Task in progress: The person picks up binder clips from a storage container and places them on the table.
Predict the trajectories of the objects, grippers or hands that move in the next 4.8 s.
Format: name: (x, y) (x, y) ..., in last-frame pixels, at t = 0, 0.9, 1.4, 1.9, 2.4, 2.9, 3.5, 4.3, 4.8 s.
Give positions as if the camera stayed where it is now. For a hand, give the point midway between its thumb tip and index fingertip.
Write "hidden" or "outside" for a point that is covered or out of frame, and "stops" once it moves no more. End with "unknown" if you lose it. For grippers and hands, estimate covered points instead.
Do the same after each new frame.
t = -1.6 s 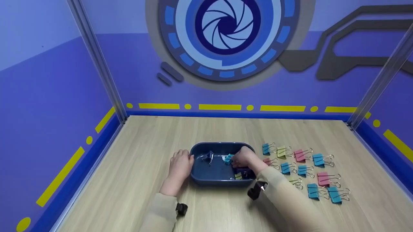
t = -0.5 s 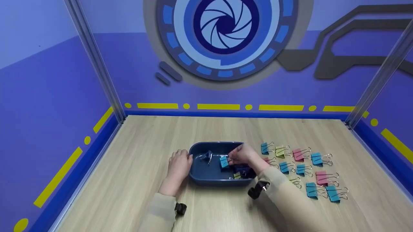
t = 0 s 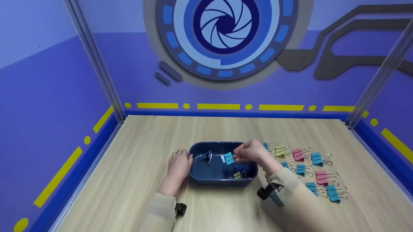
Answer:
teal binder clip: (229, 158) (284, 189) (302, 204) stops
right hand: (237, 155) (291, 185) (311, 199) (312, 202) (310, 201) (313, 187) (288, 175) (248, 173) (246, 171)

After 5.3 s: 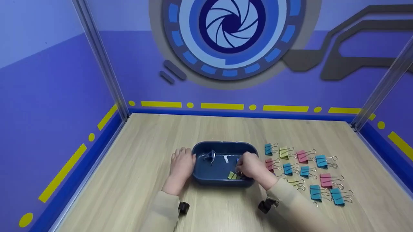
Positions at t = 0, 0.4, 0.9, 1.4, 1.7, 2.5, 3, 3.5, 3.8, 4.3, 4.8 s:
yellow binder clip: (232, 175) (227, 175) (227, 173) (233, 169) (242, 166) (293, 181) (326, 201) (328, 207) (318, 194) (309, 187) (311, 185)
teal binder clip: (316, 192) (316, 192) (316, 192) (316, 192) (316, 192) (316, 192) (316, 192) (316, 192) (309, 181) (305, 175) (305, 175)
teal binder clip: (305, 171) (305, 171) (305, 171) (305, 171) (305, 171) (305, 171) (305, 171) (305, 171) (304, 168) (303, 163) (303, 163)
right hand: (239, 172) (235, 172) (235, 169) (241, 164) (251, 162) (301, 177) (334, 198) (336, 203) (326, 192) (318, 184) (318, 168)

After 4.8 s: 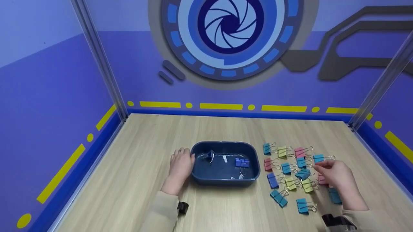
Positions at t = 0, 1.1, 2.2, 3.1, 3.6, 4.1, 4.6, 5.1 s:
blue binder clip: (243, 162) (243, 162) (236, 158) (227, 160) (226, 162) (231, 157) (246, 138) (252, 138)
right hand: (316, 168) (253, 162) (238, 163) (238, 162) (236, 158) (243, 154) (259, 138) (264, 138)

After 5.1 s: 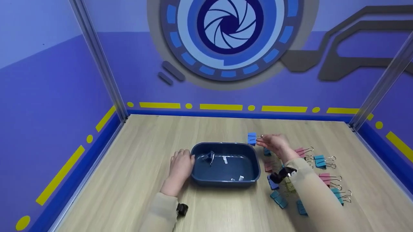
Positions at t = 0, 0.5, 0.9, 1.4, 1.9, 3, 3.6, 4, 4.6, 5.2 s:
blue binder clip: (210, 157) (210, 157) (210, 157) (210, 157) (210, 157) (210, 157) (210, 157) (214, 158) (219, 166) hidden
right hand: (264, 139) (262, 146) (260, 147) (261, 147) (263, 134) (215, 162) (218, 159) (226, 162) (228, 163) unknown

